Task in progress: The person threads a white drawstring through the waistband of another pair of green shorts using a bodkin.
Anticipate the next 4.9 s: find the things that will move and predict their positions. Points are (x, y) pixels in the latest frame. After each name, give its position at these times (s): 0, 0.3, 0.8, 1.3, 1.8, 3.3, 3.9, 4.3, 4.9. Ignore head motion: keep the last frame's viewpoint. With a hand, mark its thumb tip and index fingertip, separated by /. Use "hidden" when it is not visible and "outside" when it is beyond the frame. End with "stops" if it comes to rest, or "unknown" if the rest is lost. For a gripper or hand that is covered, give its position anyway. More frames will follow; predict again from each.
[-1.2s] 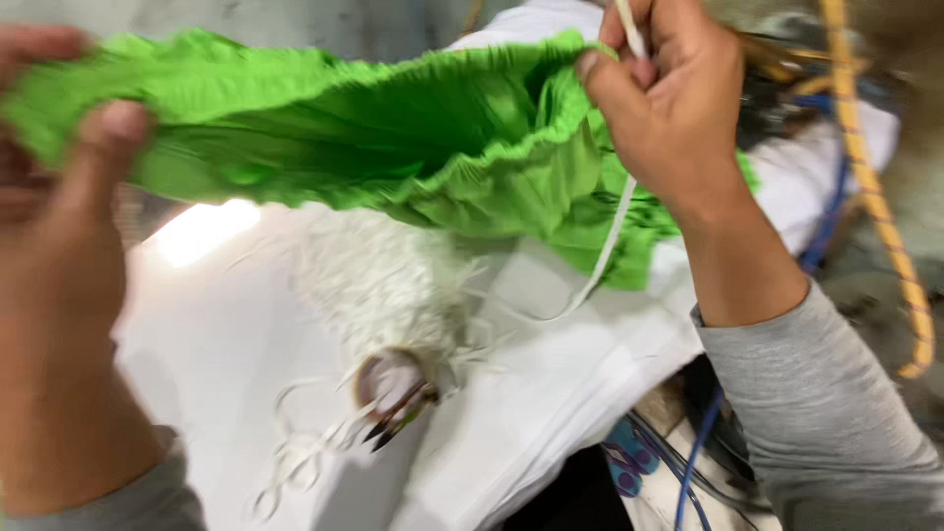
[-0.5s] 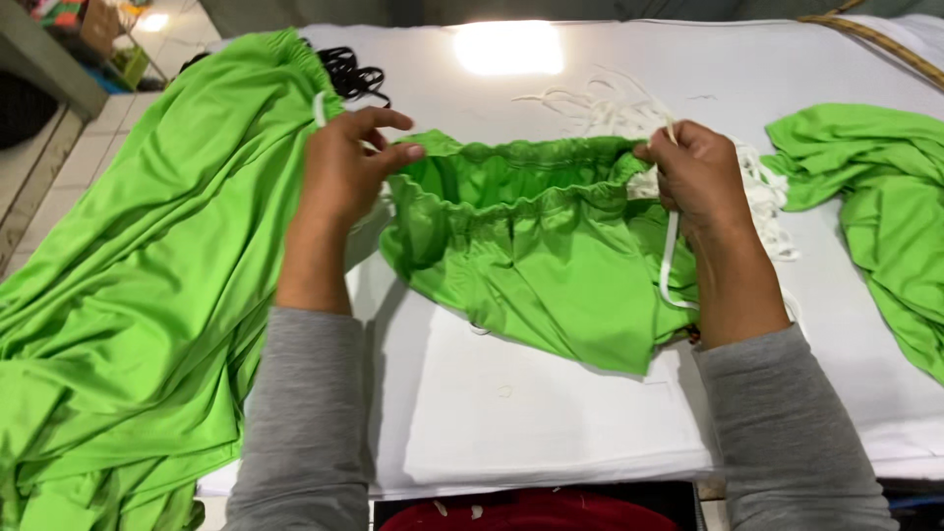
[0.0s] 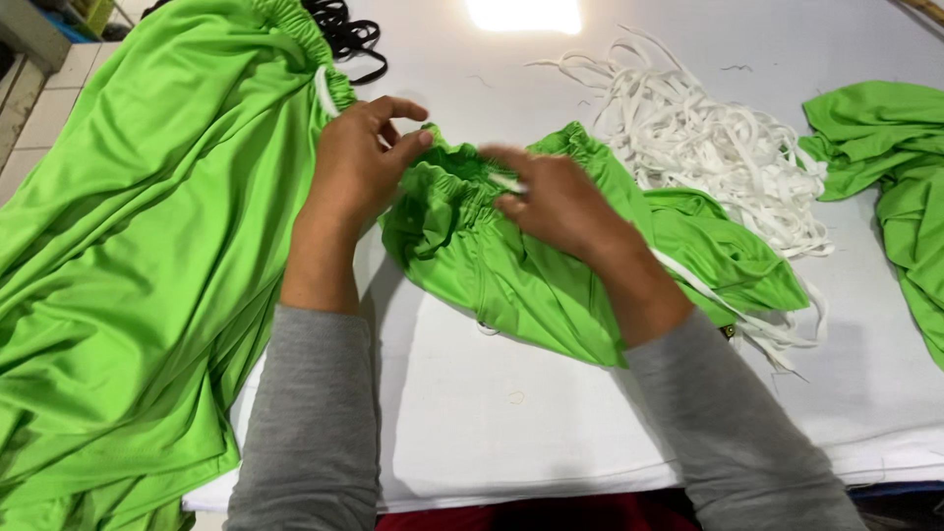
green shorts: (546, 263) (564, 269) (518, 271) (538, 288) (551, 295) (537, 282) (539, 274) stops
white drawstring: (679, 273) (539, 182) (702, 297) (736, 323) (728, 318) (591, 276) (592, 297) (581, 305) (603, 297)
left hand: (430, 139)/(427, 125) (545, 232)/(528, 156) (301, 225)/(304, 218) (475, 189)/(477, 175) (552, 279)/(552, 264) (555, 284)/(550, 274) (570, 310)/(561, 293) (578, 315)/(566, 301) (578, 312)/(563, 291)
right hand: (499, 215)/(480, 156) (507, 212)/(553, 214) (621, 244)/(606, 235) (674, 260)/(667, 241) (694, 261)/(673, 243) (614, 293)/(605, 278) (607, 309)/(594, 310) (588, 315)/(607, 315) (618, 310)/(603, 294)

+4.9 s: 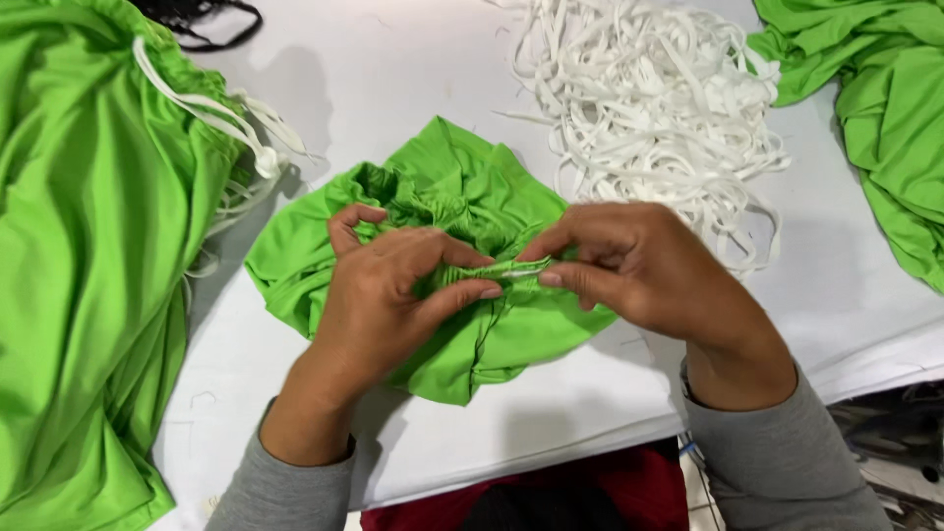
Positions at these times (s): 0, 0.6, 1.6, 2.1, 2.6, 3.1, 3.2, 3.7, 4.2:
green shorts: (440, 258) (441, 260) (416, 277) (438, 288) (435, 287) (447, 279) (461, 285) (457, 285) (449, 288)
white drawstring: (524, 274) (587, 286) (560, 287) (526, 195) (624, 264) (572, 291) (590, 255) (611, 271) (596, 282)
left hand: (497, 296)/(478, 275) (498, 314)/(491, 285) (482, 322)/(460, 296) (442, 287)/(408, 276) (460, 331)/(439, 285) (491, 315)/(474, 296) (465, 309)/(438, 299) (474, 333)/(435, 299) (483, 318)/(465, 298)
right hand: (541, 288)/(523, 271) (525, 303)/(567, 282) (515, 313)/(583, 316) (548, 259)/(529, 221) (572, 287)/(568, 276) (508, 305)/(544, 309) (589, 270)/(587, 242) (552, 292)/(534, 279) (532, 285)/(544, 288)

